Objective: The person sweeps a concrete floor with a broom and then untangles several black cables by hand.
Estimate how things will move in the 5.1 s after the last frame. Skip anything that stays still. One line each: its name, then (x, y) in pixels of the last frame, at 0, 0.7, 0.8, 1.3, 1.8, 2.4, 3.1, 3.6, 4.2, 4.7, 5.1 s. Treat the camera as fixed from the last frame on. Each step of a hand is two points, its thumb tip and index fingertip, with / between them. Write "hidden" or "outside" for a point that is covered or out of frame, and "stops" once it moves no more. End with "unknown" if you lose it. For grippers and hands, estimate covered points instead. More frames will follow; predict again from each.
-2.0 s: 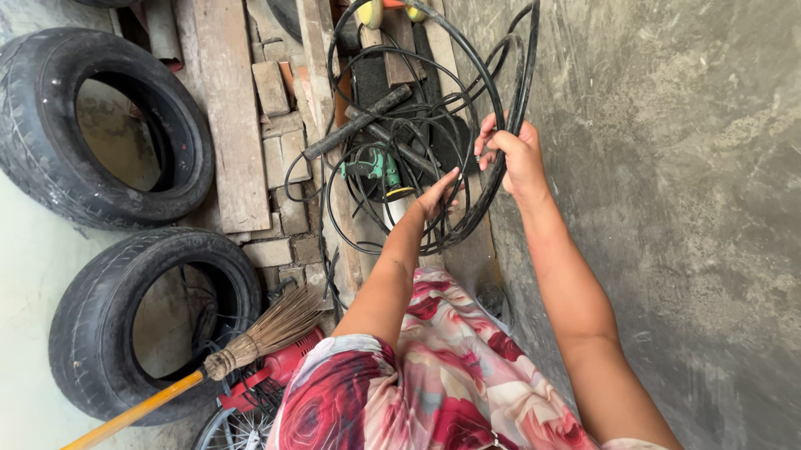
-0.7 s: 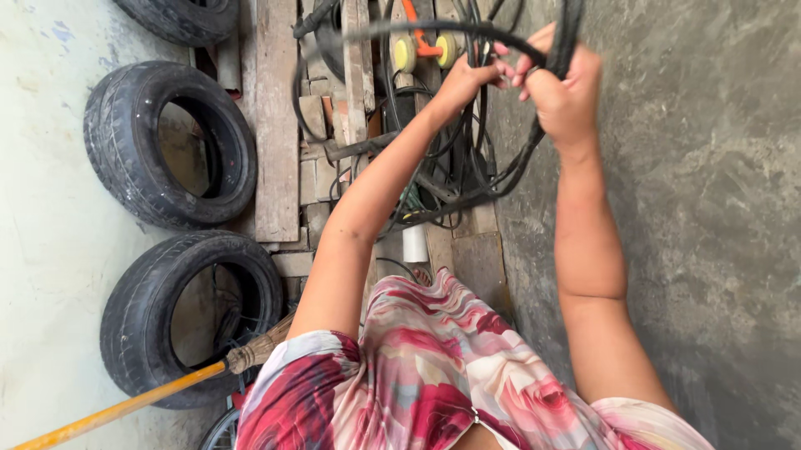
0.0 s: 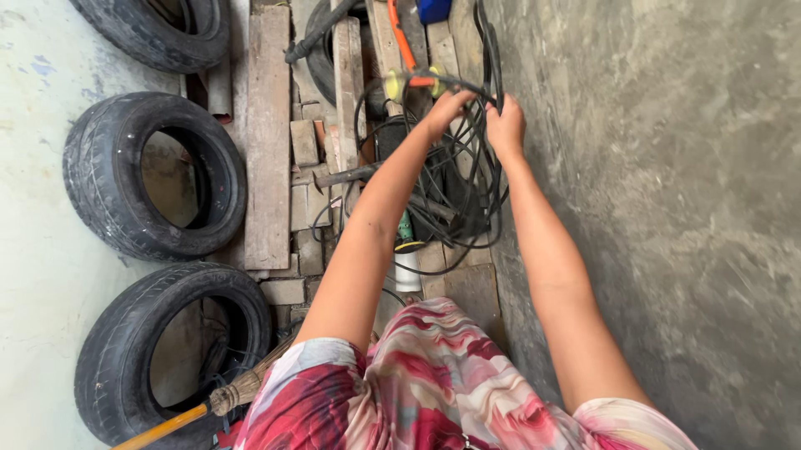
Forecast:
tangled black cables: (448, 162) (448, 180) (449, 179) (428, 183) (417, 172) (414, 182) (410, 181) (428, 194) (416, 222) (400, 257) (403, 248)
left hand: (471, 94)/(474, 94) (465, 102)/(440, 101) (468, 97)/(448, 82) (463, 124)/(443, 113) (394, 129)/(389, 109) (395, 126)/(370, 124) (421, 49)/(421, 57) (425, 147)/(406, 122) (400, 198)/(384, 175) (346, 276)/(334, 262) (352, 313)/(347, 304)
right hand: (492, 104)/(494, 101) (486, 142)/(514, 124) (491, 133)/(508, 120) (450, 157)/(475, 127) (422, 164)/(433, 142) (460, 164)/(473, 157) (484, 104)/(495, 79) (501, 151)/(512, 127) (463, 223)/(464, 210) (415, 298)/(415, 291) (373, 341)/(367, 337)

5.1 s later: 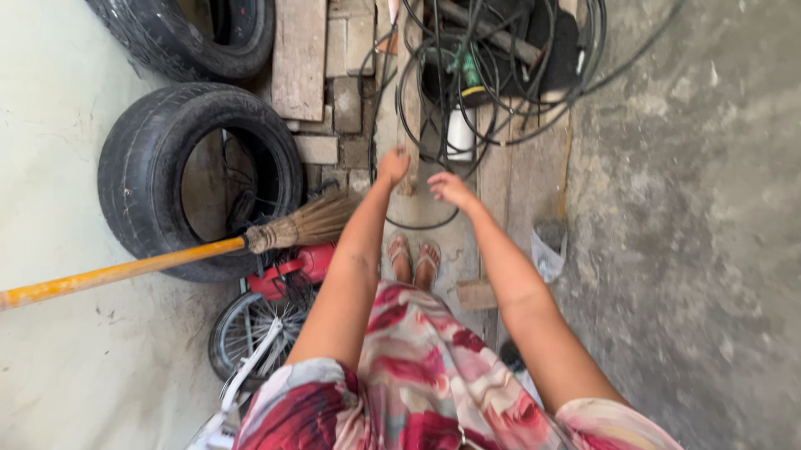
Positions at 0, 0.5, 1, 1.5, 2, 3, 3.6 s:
tangled black cables: (482, 75) (480, 79) (484, 84) (480, 82) (468, 57) (523, 51) (591, 22)
left hand: (408, 153)/(401, 145) (378, 159)/(375, 156) (384, 169)/(377, 157) (370, 163)/(367, 159) (360, 148)/(365, 149) (595, 148)/(625, 76) outside
right hand: (433, 184)/(425, 180) (389, 168)/(383, 163) (381, 160)/(378, 157) (378, 161)/(373, 155) (380, 164)/(377, 165) outside outside

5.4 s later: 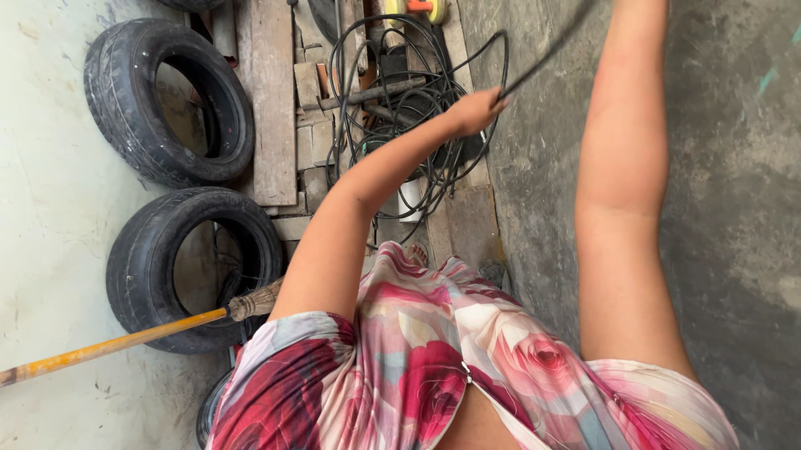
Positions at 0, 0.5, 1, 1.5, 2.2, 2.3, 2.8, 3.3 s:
tangled black cables: (407, 119) (432, 124) (420, 114) (403, 111) (424, 107) (425, 107) (421, 97) (413, 109)
left hand: (508, 100)/(499, 104) outside outside (303, 101)/(274, 98) outside outside (379, 17)/outside (378, 53)/(360, 37)

